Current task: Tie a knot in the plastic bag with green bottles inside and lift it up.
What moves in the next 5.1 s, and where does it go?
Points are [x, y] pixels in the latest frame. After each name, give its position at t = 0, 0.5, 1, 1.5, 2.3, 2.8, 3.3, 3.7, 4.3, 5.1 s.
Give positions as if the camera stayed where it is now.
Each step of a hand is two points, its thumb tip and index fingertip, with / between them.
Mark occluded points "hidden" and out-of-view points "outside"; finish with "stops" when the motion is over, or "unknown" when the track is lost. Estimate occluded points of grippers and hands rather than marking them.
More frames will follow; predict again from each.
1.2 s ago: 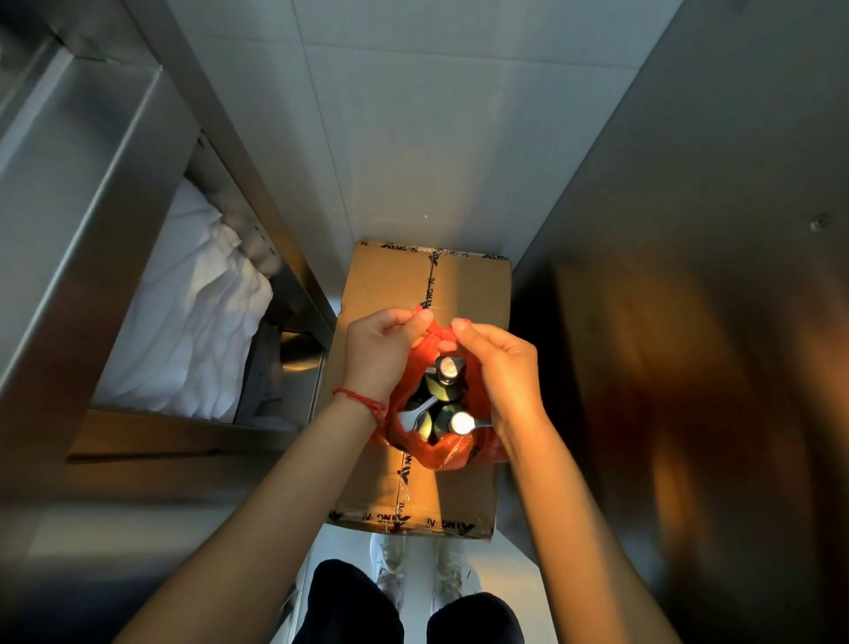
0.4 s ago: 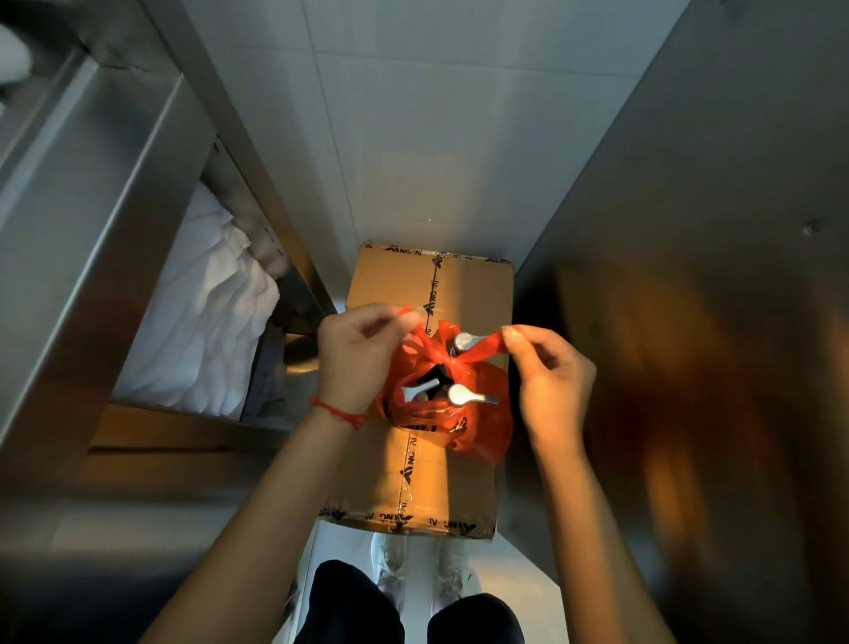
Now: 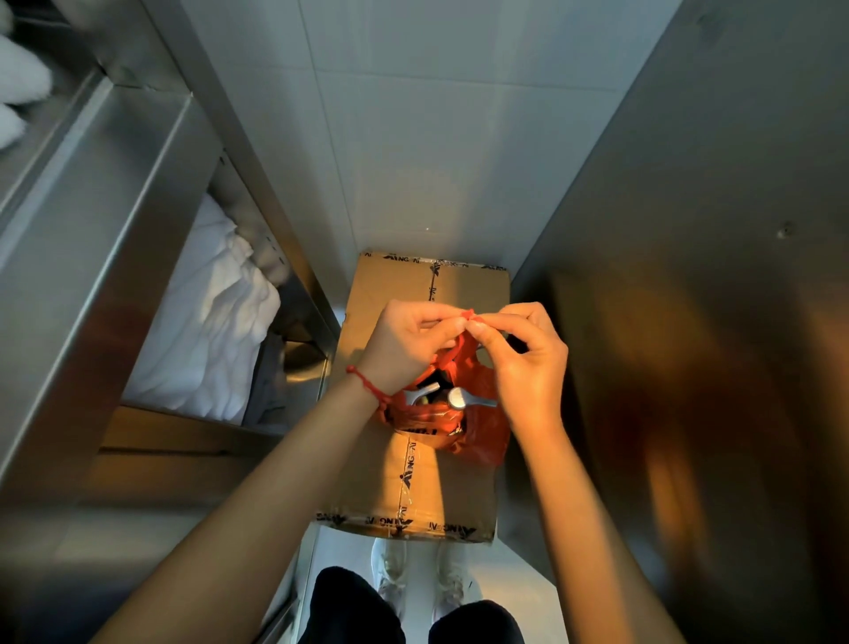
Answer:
red plastic bag with pump bottles: [446, 401] [447, 409] [447, 428] [442, 484] outside outside outside hidden hidden hidden
left hand: [457, 321]/[466, 308] [464, 330]/[469, 317] [439, 323]/[446, 306] [369, 417]/[359, 374] outside outside unknown
right hand: [469, 322]/[474, 310] [461, 350]/[459, 321] [439, 358]/[433, 366] [447, 399]/[438, 416] outside outside unknown

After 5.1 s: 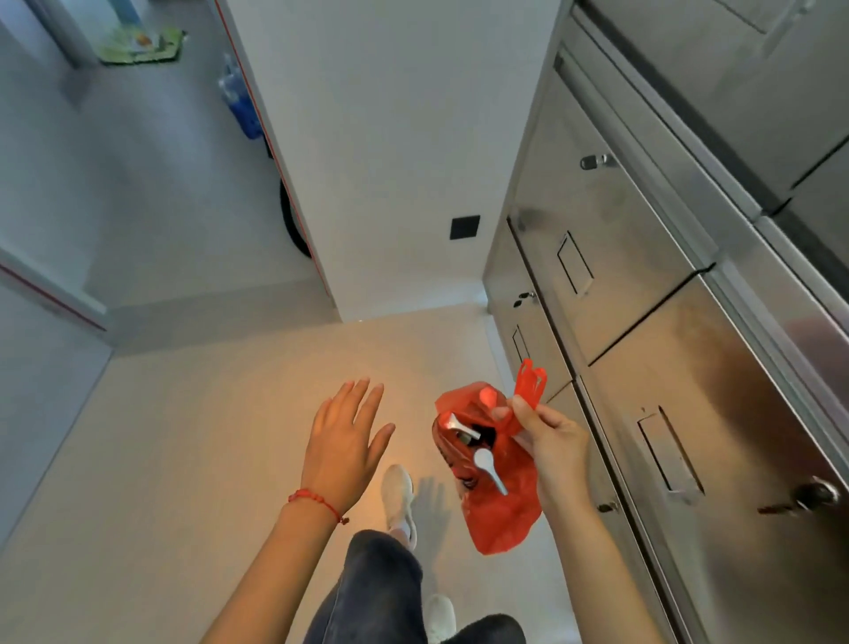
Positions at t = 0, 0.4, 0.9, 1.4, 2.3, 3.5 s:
red plastic bag with pump bottles: [487, 465] [462, 302] [449, 239] [438, 268] [433, 298] [435, 281]
left hand: [395, 411]/[377, 394] [392, 255]/[377, 264] [401, 212]/[389, 227] [404, 249]/[395, 256] [412, 292]/[405, 299] [415, 285]/[412, 275]
right hand: [507, 398]/[499, 403] [486, 266]/[479, 264] [460, 225]/[458, 221] [449, 260]/[447, 258] [442, 288]/[440, 285] [450, 278]/[451, 272]

